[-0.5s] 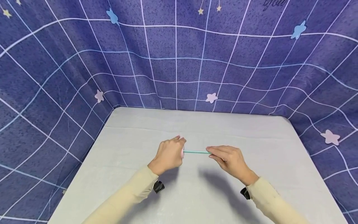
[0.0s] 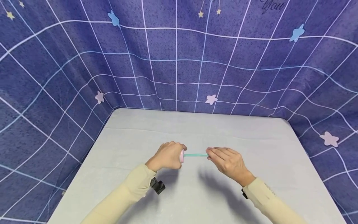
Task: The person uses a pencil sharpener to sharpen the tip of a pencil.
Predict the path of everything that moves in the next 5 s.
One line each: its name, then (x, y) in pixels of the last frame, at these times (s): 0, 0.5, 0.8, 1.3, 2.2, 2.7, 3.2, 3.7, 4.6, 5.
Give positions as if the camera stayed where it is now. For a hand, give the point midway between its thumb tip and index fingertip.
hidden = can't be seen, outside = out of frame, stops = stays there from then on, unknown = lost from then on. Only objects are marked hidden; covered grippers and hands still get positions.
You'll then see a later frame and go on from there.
left hand: (179, 157) (180, 150) (180, 147) (178, 145) (183, 145) (178, 144) (176, 149) (179, 160) (182, 143) (178, 141)
right hand: (204, 152) (201, 161) (202, 165) (202, 151) (202, 166) (200, 157) (203, 149) (202, 153) (200, 160) (201, 151)

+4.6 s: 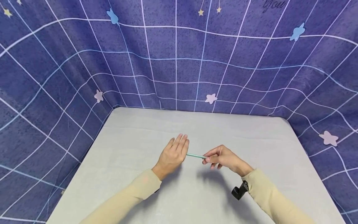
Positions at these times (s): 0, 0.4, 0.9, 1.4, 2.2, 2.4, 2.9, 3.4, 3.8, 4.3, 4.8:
teal pencil: (200, 157) (199, 149) (199, 148) (200, 150) (201, 151) (200, 149) (199, 150) (200, 158) (200, 155) stops
left hand: (182, 143) (177, 141) (178, 147) (180, 146) (179, 142) (179, 141) (180, 144) (182, 141) (179, 142) (179, 151) (180, 150)
right hand: (200, 159) (201, 150) (201, 147) (203, 148) (202, 150) (204, 146) (204, 146) (198, 165) (200, 161) (202, 150) (205, 149)

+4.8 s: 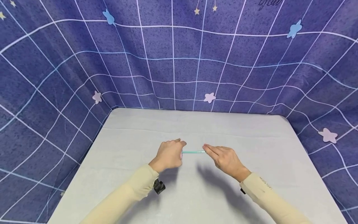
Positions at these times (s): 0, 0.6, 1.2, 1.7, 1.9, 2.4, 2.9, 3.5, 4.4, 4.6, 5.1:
teal pencil: (198, 152) (199, 151) (197, 148) (199, 154) (201, 151) (203, 148) (206, 147) (201, 144) (202, 158) (202, 151) (200, 149)
pale blue and pink pencil sharpener: (180, 154) (179, 152) (179, 151) (180, 151) (180, 151) (182, 150) (180, 148) (178, 145) (182, 150) (182, 151) (177, 149)
left hand: (179, 150) (177, 143) (177, 143) (179, 140) (180, 141) (184, 147) (186, 146) (181, 144) (184, 152) (182, 146) (181, 150)
right hand: (203, 149) (199, 153) (200, 145) (199, 158) (202, 156) (207, 150) (209, 150) (205, 142) (202, 162) (200, 154) (206, 146)

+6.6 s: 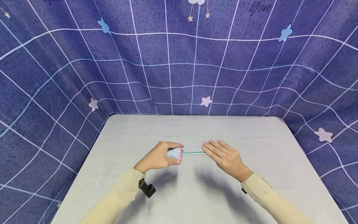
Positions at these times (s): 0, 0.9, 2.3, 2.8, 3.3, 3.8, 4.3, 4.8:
pale blue and pink pencil sharpener: (175, 154) (180, 156) (180, 153) (179, 150) (182, 151) (178, 151) (179, 157) (181, 156)
left hand: (179, 155) (181, 152) (181, 150) (183, 150) (183, 148) (183, 152) (185, 158) (183, 153)

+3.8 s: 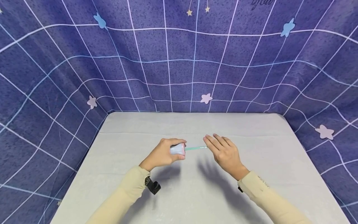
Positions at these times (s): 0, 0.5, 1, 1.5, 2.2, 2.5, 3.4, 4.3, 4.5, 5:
teal pencil: (201, 147) (201, 154) (201, 152) (200, 150) (202, 150) (200, 155) (198, 153) (202, 161) (202, 163) (195, 153)
pale blue and pink pencil sharpener: (178, 149) (179, 155) (180, 154) (176, 151) (179, 154) (180, 157) (174, 153) hidden hidden (173, 153)
left hand: (183, 151) (184, 157) (182, 152) (181, 151) (184, 155) (184, 156) (179, 154) (184, 158) (185, 160) (178, 154)
right hand: (205, 141) (204, 147) (199, 150) (200, 148) (201, 146) (199, 154) (201, 150) (202, 164) (203, 164) (197, 153)

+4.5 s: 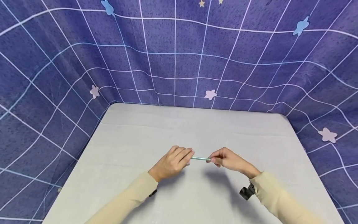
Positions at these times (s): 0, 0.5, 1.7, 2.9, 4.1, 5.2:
teal pencil: (205, 159) (199, 149) (203, 147) (204, 148) (206, 162) (204, 150)
left hand: (189, 155) (181, 149) (185, 148) (187, 148) (188, 157) (186, 152)
right hand: (205, 161) (201, 149) (203, 149) (206, 148) (206, 168) (206, 148)

